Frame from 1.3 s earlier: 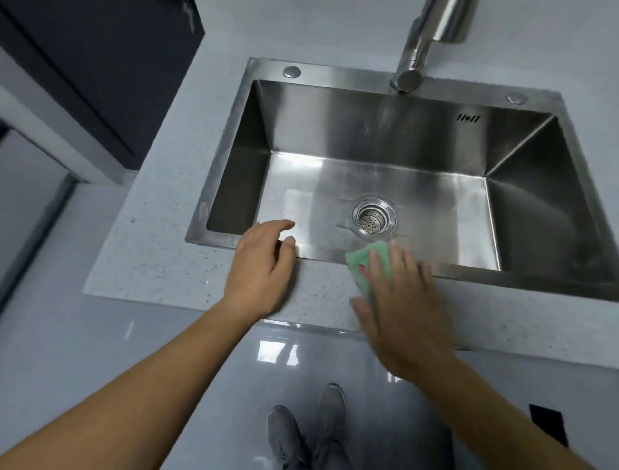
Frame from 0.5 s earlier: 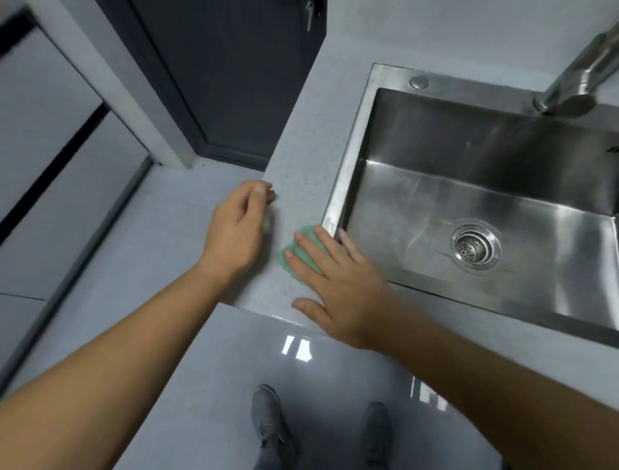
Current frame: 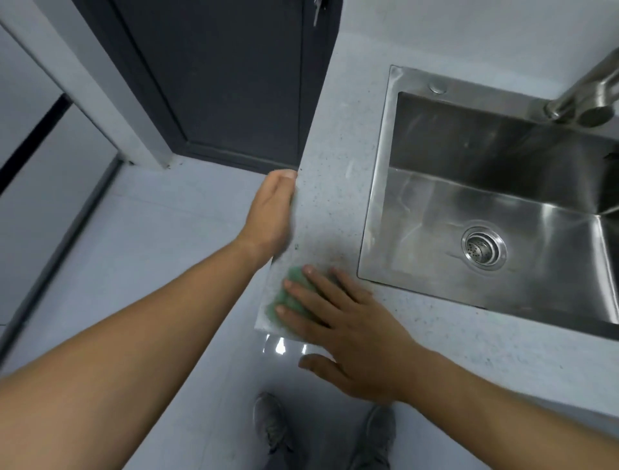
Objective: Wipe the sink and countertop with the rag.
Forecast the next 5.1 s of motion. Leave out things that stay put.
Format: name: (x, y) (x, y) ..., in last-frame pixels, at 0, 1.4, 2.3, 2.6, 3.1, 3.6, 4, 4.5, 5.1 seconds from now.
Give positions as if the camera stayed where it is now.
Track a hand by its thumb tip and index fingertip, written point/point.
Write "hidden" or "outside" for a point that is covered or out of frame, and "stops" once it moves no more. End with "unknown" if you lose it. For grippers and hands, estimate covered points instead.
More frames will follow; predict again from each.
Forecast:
green and pink rag: (294, 296) (368, 49) (510, 67) (510, 67) (490, 80) (493, 145) (609, 197) hidden hidden
left hand: (291, 176)/(303, 180) (368, 107)/(353, 99) (394, 73)/(374, 80) (415, 66)/(398, 61) (417, 69)/(398, 67) (453, 83)/(448, 84) (479, 150)/(475, 166) (587, 293)/(576, 302) (611, 289)/(574, 300)
right hand: (303, 350)/(286, 302) (364, 74)/(354, 62) (486, 77)/(498, 67) (482, 72)/(497, 70) (480, 80)/(481, 79) (505, 120)/(487, 123) (597, 170)/(584, 189) outside outside

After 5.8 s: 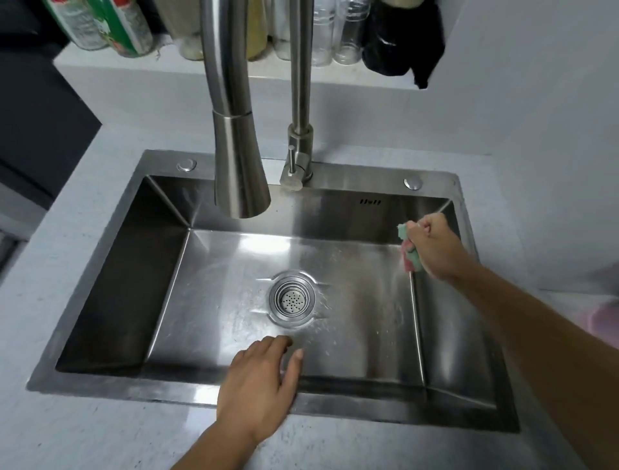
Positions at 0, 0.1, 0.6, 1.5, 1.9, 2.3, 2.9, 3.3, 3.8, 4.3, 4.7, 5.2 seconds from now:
green and pink rag: (410, 247) (407, 223) (338, 149) (387, 164) (456, 163) (484, 218) (511, 379) (406, 450) (331, 423) (388, 343) (367, 340) (366, 337)
left hand: (298, 352)/(295, 346) (298, 337)/(296, 332) (356, 202)/(339, 170) (363, 172)/(340, 158) (379, 163)/(365, 160) (394, 190)/(378, 175) (352, 408)/(339, 381) (340, 405)/(337, 379) (250, 409)/(255, 387) (280, 372)/(279, 361) (285, 369)/(282, 358) (287, 368)/(282, 352)
right hand: (409, 222)/(413, 230) (404, 200)/(411, 207) (338, 137)/(329, 158) (405, 135)/(382, 151) (453, 174)/(458, 159) (476, 234)/(497, 217) (504, 407)/(512, 395) outside/(400, 427) (328, 442)/(324, 430) (385, 318)/(379, 316) (364, 308)/(357, 334) (369, 306)/(366, 325)

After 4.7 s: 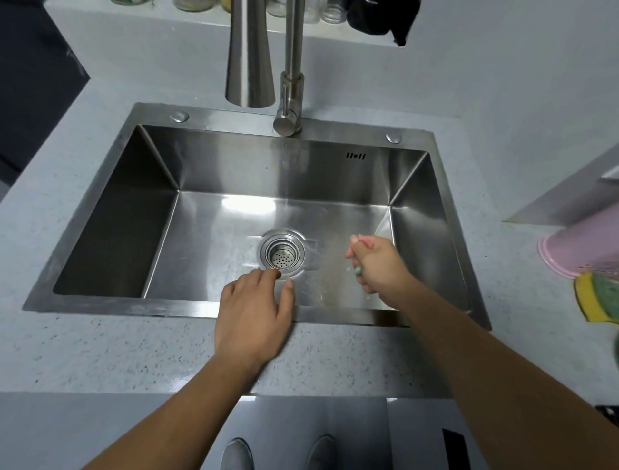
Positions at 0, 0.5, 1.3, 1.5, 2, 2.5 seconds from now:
green and pink rag: (358, 262) (357, 260) (453, 271) (486, 255) (542, 278) (529, 275)
left hand: (284, 283)/(279, 282) (286, 281)/(279, 276) (458, 264)/(479, 262) (487, 262)/(496, 250) (563, 278)/(522, 263) (522, 269)/(501, 268)
right hand: (354, 234)/(349, 256) (359, 233)/(356, 247) (473, 276)/(478, 281) (550, 258)/(553, 255) (560, 260)/(549, 275) (544, 281)/(548, 260)

